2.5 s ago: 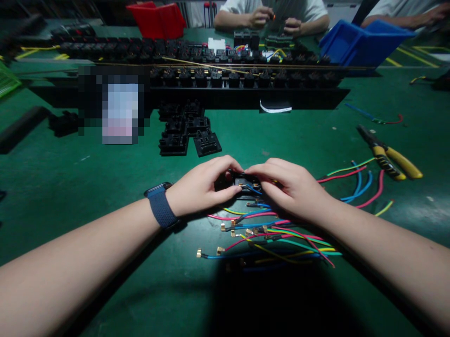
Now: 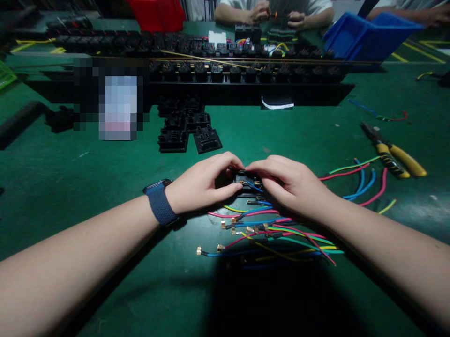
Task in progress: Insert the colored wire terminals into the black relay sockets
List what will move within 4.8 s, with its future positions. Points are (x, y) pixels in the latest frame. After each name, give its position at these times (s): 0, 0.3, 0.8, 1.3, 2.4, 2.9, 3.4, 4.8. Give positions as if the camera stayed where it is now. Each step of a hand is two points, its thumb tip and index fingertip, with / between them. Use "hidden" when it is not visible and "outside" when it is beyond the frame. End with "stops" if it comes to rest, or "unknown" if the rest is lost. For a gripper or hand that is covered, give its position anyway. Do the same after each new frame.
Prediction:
left hand: (243, 187)/(244, 172) (244, 187)/(244, 172) (244, 188)/(243, 173) (244, 188)/(243, 174) (243, 187)/(244, 173) (244, 189)/(245, 173) (244, 189)/(245, 173) (242, 190)/(247, 159)
right hand: (264, 179)/(247, 173) (264, 179)/(246, 173) (261, 180)/(245, 174) (260, 182)/(246, 175) (266, 179)/(258, 178) (263, 178)/(255, 176) (262, 177)/(256, 176) (263, 185)/(252, 178)

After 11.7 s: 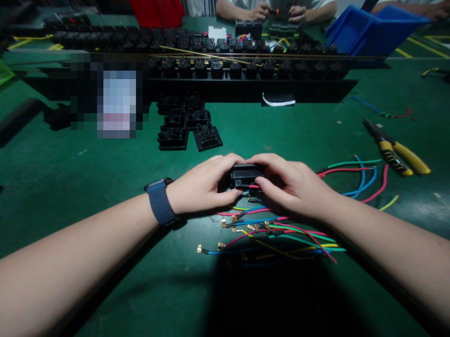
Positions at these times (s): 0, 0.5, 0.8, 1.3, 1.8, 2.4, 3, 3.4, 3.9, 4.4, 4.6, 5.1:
left hand: (241, 192)/(248, 171) (240, 191)/(248, 171) (240, 192)/(247, 171) (240, 192)/(247, 171) (240, 192)/(247, 171) (241, 191)/(248, 171) (241, 192)/(248, 171) (247, 195)/(249, 170) (239, 186)/(247, 160) (244, 182)/(242, 155) (238, 166)/(240, 158) (244, 179)/(244, 162)
right hand: (259, 183)/(247, 166) (259, 183)/(247, 166) (258, 183)/(247, 166) (258, 182)/(247, 165) (258, 183)/(247, 165) (257, 184)/(246, 165) (259, 183)/(247, 166) (259, 183)/(248, 168) (260, 184)/(250, 173) (260, 178)/(251, 160) (258, 185)/(250, 157) (261, 179)/(250, 170)

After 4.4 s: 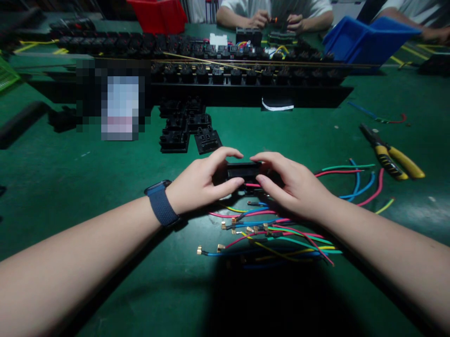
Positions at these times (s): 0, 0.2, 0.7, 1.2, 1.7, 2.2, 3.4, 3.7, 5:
black relay socket with colored wires: (243, 175) (240, 175) (241, 180) (242, 183) (243, 184) (243, 185) (242, 180) stops
left hand: (243, 185)/(242, 159) (238, 169)/(239, 161) (244, 181)/(244, 165) (245, 186)/(241, 172) (241, 180)/(243, 166) (239, 171)/(239, 170) (240, 176)/(243, 168) (240, 175)/(241, 169) (237, 171)/(241, 160)
right hand: (259, 181)/(250, 164) (257, 188)/(249, 160) (260, 182)/(249, 173) (258, 182)/(245, 175) (259, 187)/(244, 174) (257, 191)/(243, 182) (263, 188)/(247, 182) (260, 191)/(246, 185) (254, 189)/(246, 174)

